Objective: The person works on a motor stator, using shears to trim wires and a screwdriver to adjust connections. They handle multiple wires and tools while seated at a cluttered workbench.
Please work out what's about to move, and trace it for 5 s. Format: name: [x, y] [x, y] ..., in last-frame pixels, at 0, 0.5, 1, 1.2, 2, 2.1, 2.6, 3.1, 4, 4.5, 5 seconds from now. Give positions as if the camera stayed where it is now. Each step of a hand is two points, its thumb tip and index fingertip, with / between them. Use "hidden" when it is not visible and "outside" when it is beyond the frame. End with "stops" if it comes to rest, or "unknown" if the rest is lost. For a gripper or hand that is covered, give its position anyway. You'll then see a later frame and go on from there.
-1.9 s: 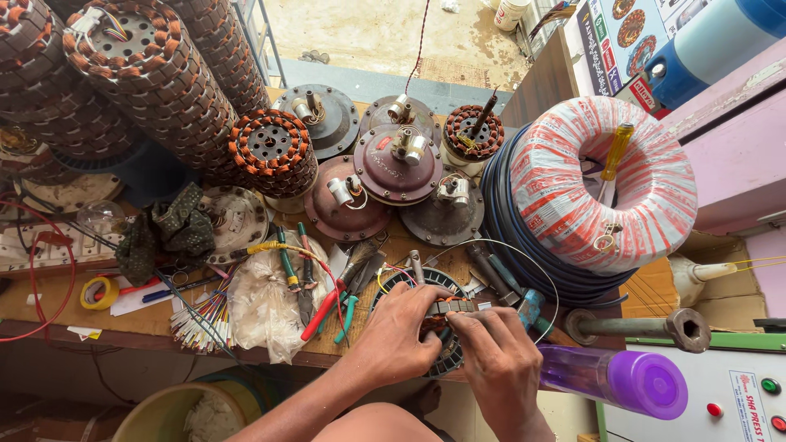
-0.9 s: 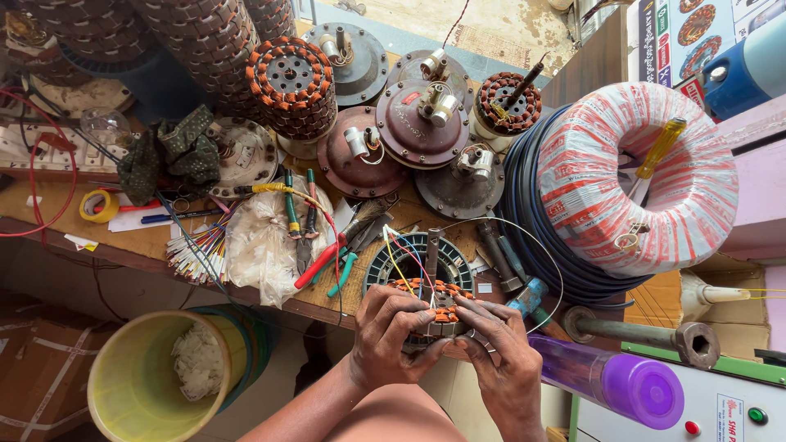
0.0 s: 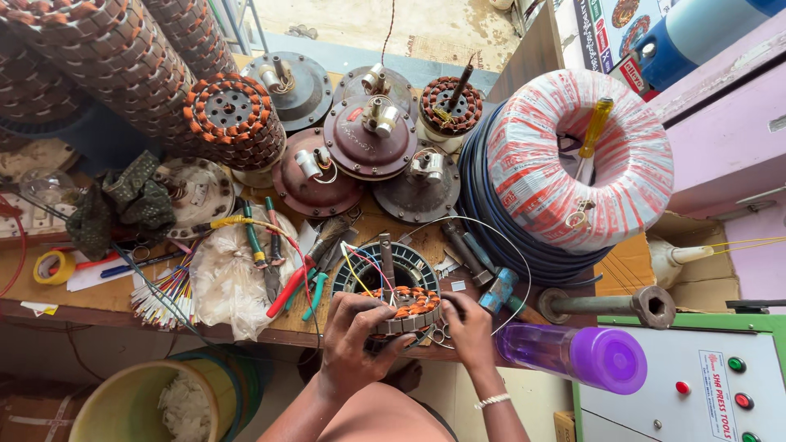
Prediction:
copper-wound motor stator with lead wires: [405, 312] [402, 297] [376, 300] [374, 298] [377, 291] [376, 293] [374, 291] [377, 289] [388, 307] stops
green-handled screwdriver: hidden hidden [515, 276] [489, 309] [444, 239] [439, 237] [419, 241] [426, 244] [466, 311] [475, 299] [473, 302]
left hand: [412, 335]/[389, 309] [396, 317]/[390, 282] [380, 317]/[368, 287] [420, 365]/[417, 324] [379, 289]/[373, 248] [379, 287]/[374, 250] [378, 278]/[375, 256] [380, 279]/[378, 256] [391, 323]/[386, 289] [398, 333]/[392, 297] [396, 335]/[390, 295]
right hand: [449, 307]/[448, 289] [423, 318]/[445, 287] [543, 283]/[544, 263] [530, 306]/[532, 276] [423, 247]/[436, 208] [419, 245]/[433, 204] [397, 247]/[404, 237] [405, 248]/[409, 240] [448, 306]/[451, 289] [461, 301]/[460, 281] [451, 307]/[450, 287]

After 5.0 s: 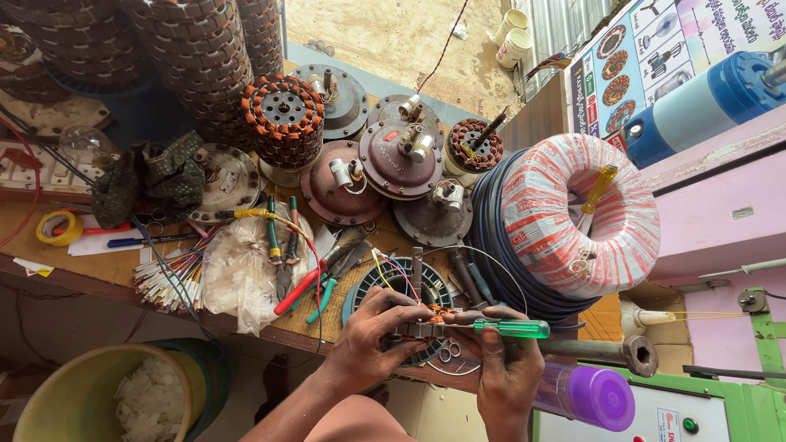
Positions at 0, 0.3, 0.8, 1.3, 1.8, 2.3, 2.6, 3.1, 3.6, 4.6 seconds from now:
copper-wound motor stator with lead wires: [427, 324] [426, 330] [423, 334] [433, 314] [418, 311] [421, 313] [414, 313] [418, 307] [422, 302] [413, 305]
green-handled screwdriver: [506, 328] [487, 339] [465, 333] [534, 303] hidden hidden hidden hidden hidden hidden
left hand: [426, 348]/[429, 309] [423, 357]/[436, 319] [429, 356]/[437, 319] [426, 335]/[435, 297] [407, 313]/[410, 285] [410, 312]/[408, 284] [405, 313]/[411, 277] [410, 314]/[417, 269] [427, 309]/[435, 274] [426, 298]/[428, 278]
right hand: [486, 329]/[483, 311] [455, 341]/[459, 319] [445, 330]/[450, 313] [506, 307]/[508, 292] [440, 339]/[442, 325] [446, 325]/[459, 291] [439, 324]/[442, 295] [445, 328]/[456, 299] [440, 325]/[439, 297] [442, 306]/[447, 296]

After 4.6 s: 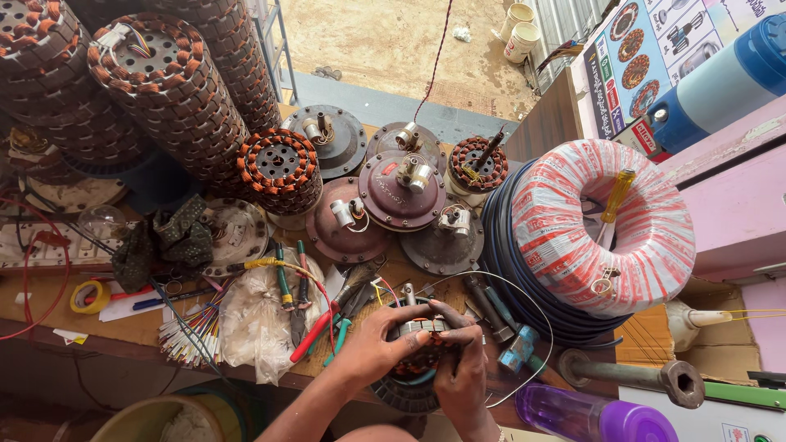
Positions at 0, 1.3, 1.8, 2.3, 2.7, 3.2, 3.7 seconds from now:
left hand: [426, 338]/[430, 312] [265, 360]/[261, 352] [282, 359]/[274, 339] [289, 360]/[284, 347] [277, 334]/[273, 325] [276, 327]/[275, 315] [267, 329]/[263, 312]
right hand: [446, 342]/[447, 334] [478, 395]/[486, 380] [477, 393]/[489, 376] [476, 389]/[490, 371] [478, 386]/[492, 369] [471, 391]/[486, 367] [472, 381]/[489, 364]

